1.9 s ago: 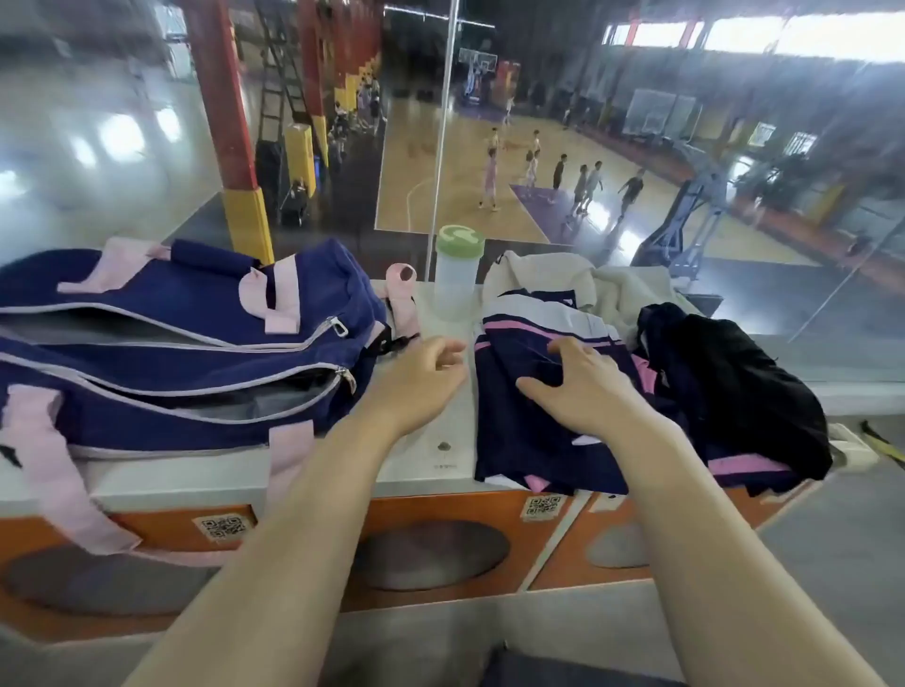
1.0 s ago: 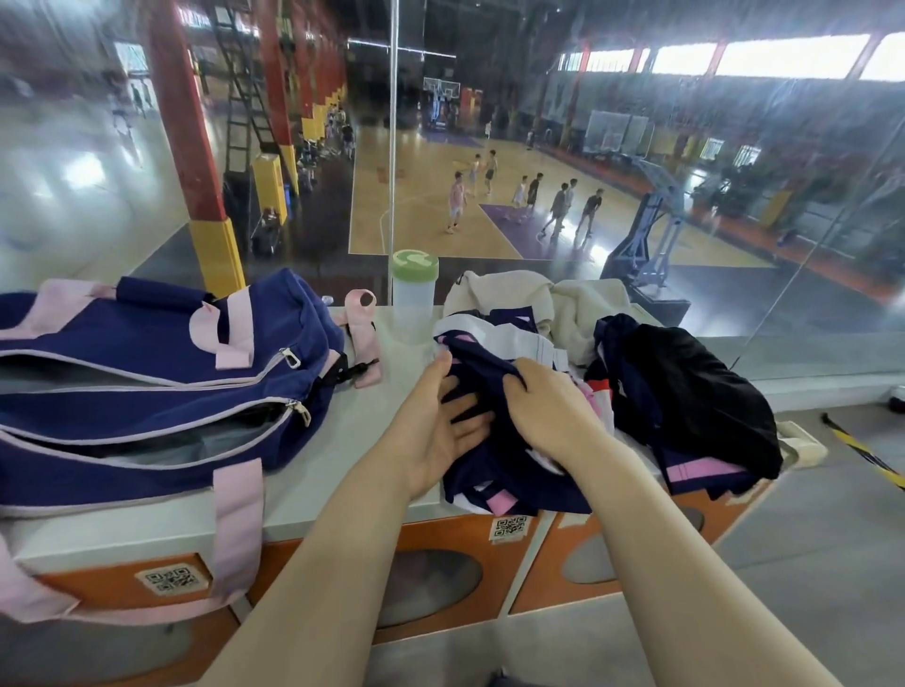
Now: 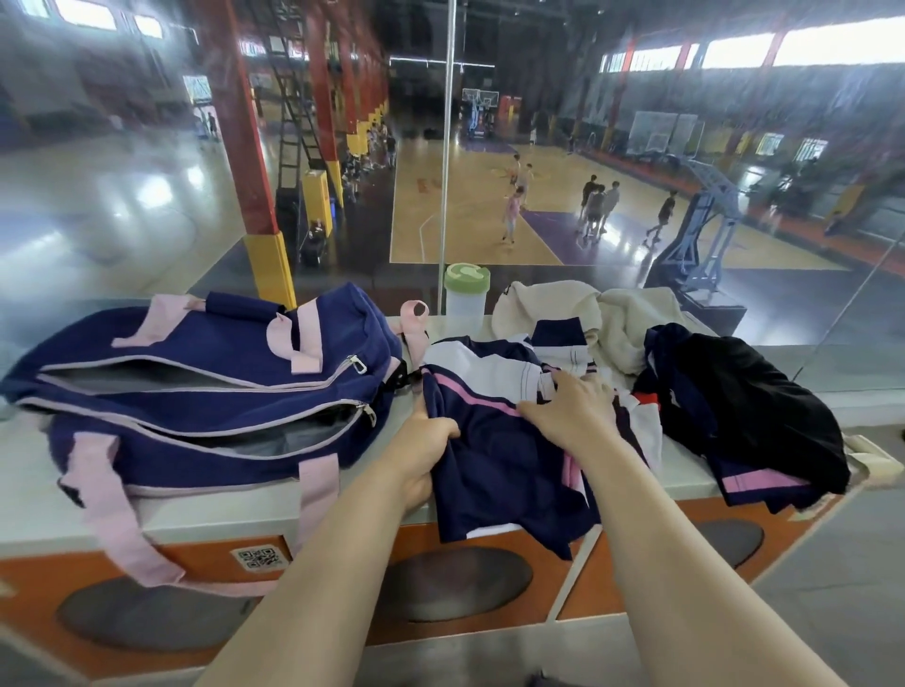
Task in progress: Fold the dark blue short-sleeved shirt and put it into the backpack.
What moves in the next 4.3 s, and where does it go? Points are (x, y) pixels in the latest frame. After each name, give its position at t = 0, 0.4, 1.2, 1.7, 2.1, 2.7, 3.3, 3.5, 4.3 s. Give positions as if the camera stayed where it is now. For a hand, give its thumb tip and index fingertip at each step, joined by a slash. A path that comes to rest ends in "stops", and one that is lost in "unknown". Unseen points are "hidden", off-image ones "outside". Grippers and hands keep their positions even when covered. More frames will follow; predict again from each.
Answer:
navy duffel bag with pink straps: (219, 394) (219, 394) (219, 394) (219, 394) (219, 394) (235, 386) (295, 390) stops
navy short-sleeved shirt with white and pink trim: (502, 439) (479, 441) (394, 466) (386, 443) (354, 468) (383, 444) (409, 448) (389, 453) (351, 501)
left hand: (456, 438)/(462, 398) (422, 438)/(429, 380) (340, 448)/(357, 392) (363, 427)/(359, 349) (330, 448)/(368, 385) (166, 416)/(184, 412) (202, 413)/(232, 408) (161, 358)/(190, 355) (167, 449)/(185, 432)
right hand: (520, 406)/(550, 392) (500, 404)/(526, 366) (407, 442)/(439, 444) (382, 372)/(390, 378) (349, 395)/(356, 403) (379, 366)/(380, 374) (383, 379)/(396, 384) (366, 381)/(383, 384) (315, 435)/(327, 438)

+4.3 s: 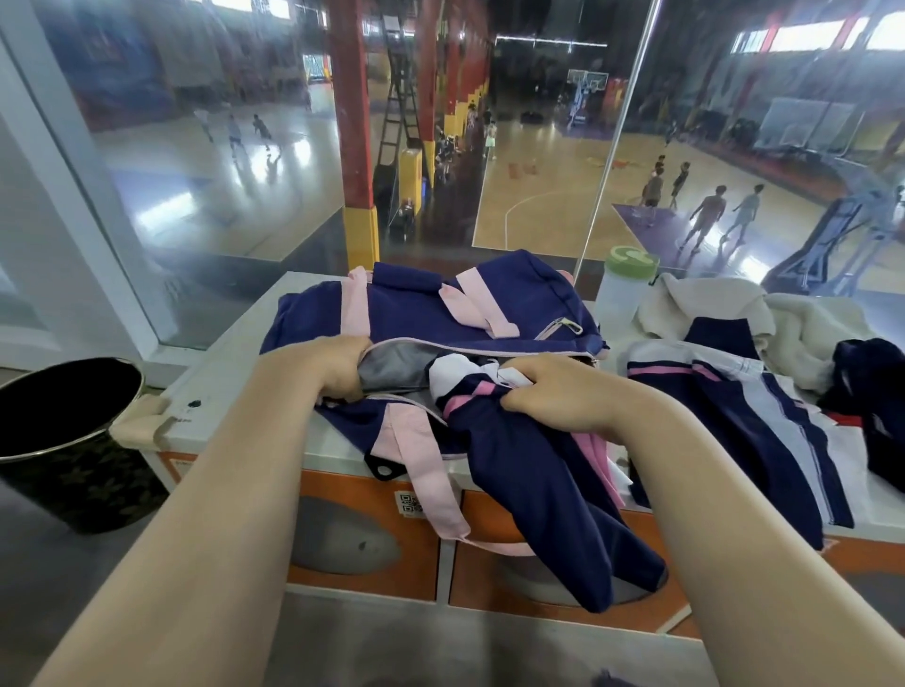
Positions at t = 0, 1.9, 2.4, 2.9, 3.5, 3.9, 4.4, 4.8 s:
navy duffel bag with pink straps: (431, 354) (449, 342) (447, 348) (456, 350) (460, 352) (446, 349) (407, 347) (414, 351)
navy trousers with white and pink stripes: (735, 432) (735, 432) (735, 432) (735, 432) (735, 432) (735, 432) (735, 432) (750, 453)
left hand: (354, 389)/(368, 375) (382, 245)/(401, 246) (369, 242)/(391, 238) (371, 252)/(390, 245) (362, 253)/(380, 242) (362, 265)/(385, 251) (536, 328)/(543, 298) (655, 401)/(646, 381)

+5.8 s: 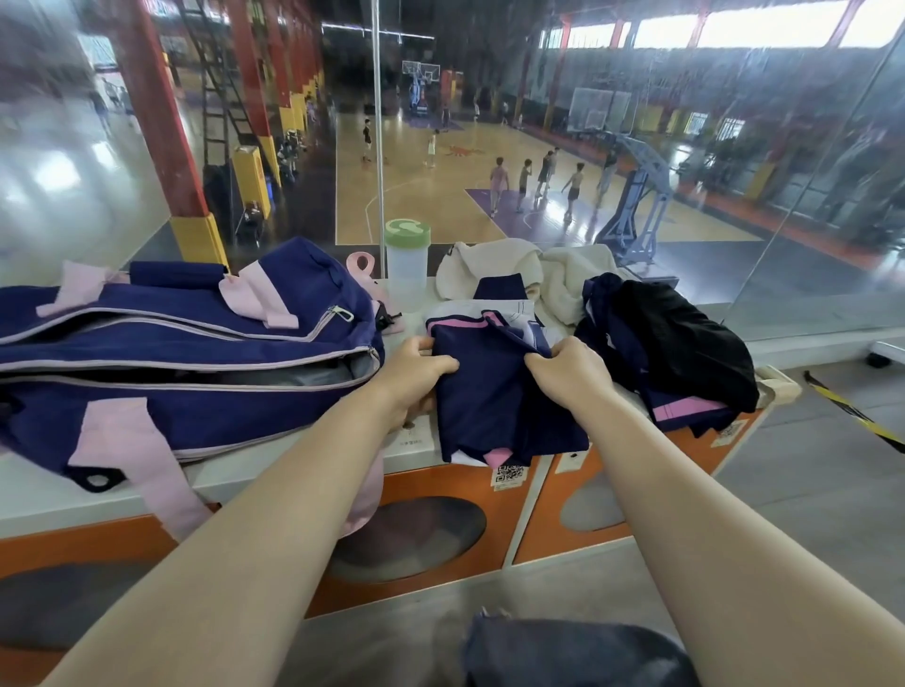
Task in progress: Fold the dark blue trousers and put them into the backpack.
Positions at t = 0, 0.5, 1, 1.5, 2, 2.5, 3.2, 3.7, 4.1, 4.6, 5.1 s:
navy duffel bag with pink straps: (187, 361) (187, 361) (187, 361) (187, 361) (187, 361) (187, 361) (187, 361) (187, 361) (209, 364) (206, 368) (227, 364)
navy trousers with white and pink stripes: (498, 385) (511, 377) (523, 372) (515, 374) (498, 378) (486, 389) (479, 379) (445, 353) (378, 357) (329, 355) (333, 345)
left hand: (458, 364)/(451, 346) (477, 351)/(460, 307) (497, 341)/(516, 309) (475, 345)/(469, 319) (478, 329)/(491, 333) (470, 335)/(462, 323) (459, 311)/(452, 307) (317, 325)/(323, 310) (91, 378)/(116, 351) (50, 298)/(56, 298) (99, 325)/(107, 248)
right hand: (534, 358)/(552, 366) (535, 365)/(570, 347) (564, 332)/(560, 330) (530, 353)/(537, 359) (497, 349)/(482, 337) (499, 359)/(491, 358) (463, 324)/(479, 334) (425, 299)/(442, 312) (329, 302)/(355, 311) (240, 293)/(270, 299) (225, 286)/(228, 278)

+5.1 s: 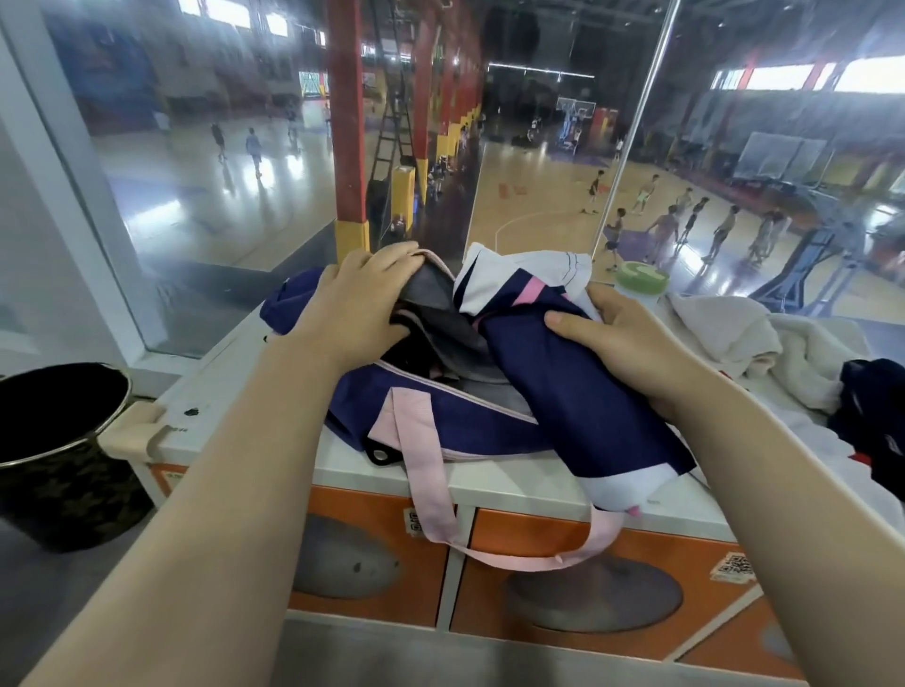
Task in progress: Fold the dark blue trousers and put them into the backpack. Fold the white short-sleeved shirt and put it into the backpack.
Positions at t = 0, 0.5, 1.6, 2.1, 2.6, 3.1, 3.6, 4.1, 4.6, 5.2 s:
navy duffel bag with pink straps: (431, 368) (432, 370) (437, 353) (444, 356) (451, 359) (452, 356) (450, 355) (444, 361) (443, 358) (468, 369)
navy trousers with white and pink stripes: (573, 380) (581, 389) (450, 364) (429, 348) (411, 334) hidden hidden hidden hidden hidden
white short-sleeved shirt: (806, 439) (806, 439) (806, 439) (806, 439) (806, 439) (806, 439) (806, 439) (806, 439) (806, 439) (690, 434)
left hand: (401, 323)/(422, 260) (384, 305)/(408, 295) (421, 250)/(458, 245) unknown
right hand: (544, 315)/(539, 306) (542, 333)/(526, 314) (445, 286)/(451, 283) unknown

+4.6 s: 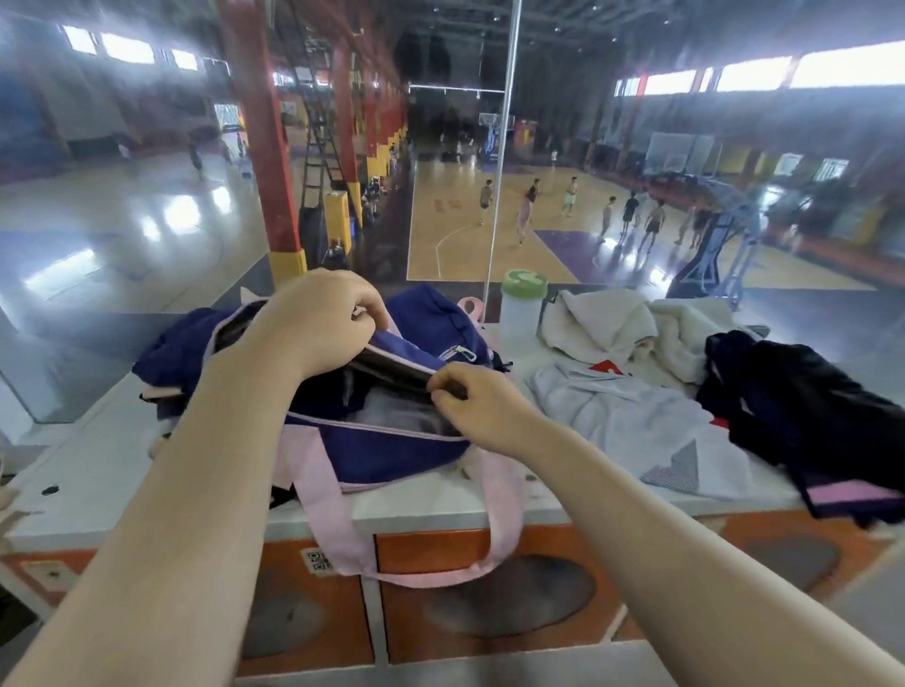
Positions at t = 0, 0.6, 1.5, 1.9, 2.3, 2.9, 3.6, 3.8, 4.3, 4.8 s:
navy duffel bag with pink straps: (332, 390) (358, 397) (358, 397) (358, 397) (358, 397) (338, 395) (315, 395) (311, 388) (335, 384) (346, 385)
white short-sleeved shirt: (636, 425) (596, 423) (603, 425) (604, 421) (603, 419) (521, 398) (469, 407) (406, 418) (304, 400) (285, 380)
left hand: (360, 312)/(387, 327) (584, 422)/(578, 428) (615, 407)/(597, 376) (587, 363)/(624, 386) (561, 358)/(573, 349) (298, 395)/(313, 342) (274, 306)/(298, 295) (285, 290)/(309, 281) (302, 270)/(319, 259) (291, 272)/(307, 266)
right hand: (437, 393)/(425, 393) (670, 411)/(686, 394) (650, 413)/(662, 384) (597, 404)/(648, 377) (639, 396)/(646, 380) (535, 367)/(536, 362) (458, 383)/(452, 373) (400, 387)/(408, 381) (287, 328)/(302, 308) (293, 324)/(302, 340)

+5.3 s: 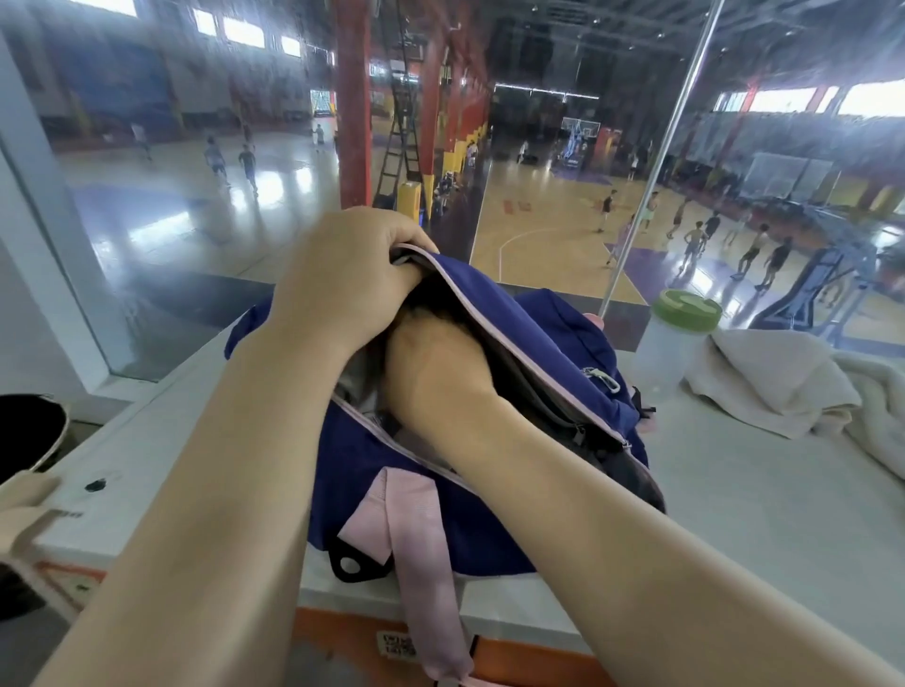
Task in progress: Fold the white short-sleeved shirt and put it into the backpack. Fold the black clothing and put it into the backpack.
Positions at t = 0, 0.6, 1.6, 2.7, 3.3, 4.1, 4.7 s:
navy duffel bag with pink straps: (452, 411) (444, 410) (440, 430) (657, 446) stops
white short-sleeved shirt: (368, 390) (411, 426) (396, 420) hidden hidden hidden hidden
left hand: (422, 252)/(440, 246) (421, 246)/(443, 241) (652, 373)/(665, 326) outside outside outside outside
right hand: (402, 353)/(402, 331) (348, 370)/(351, 364) (695, 492)/(665, 459) outside outside outside outside

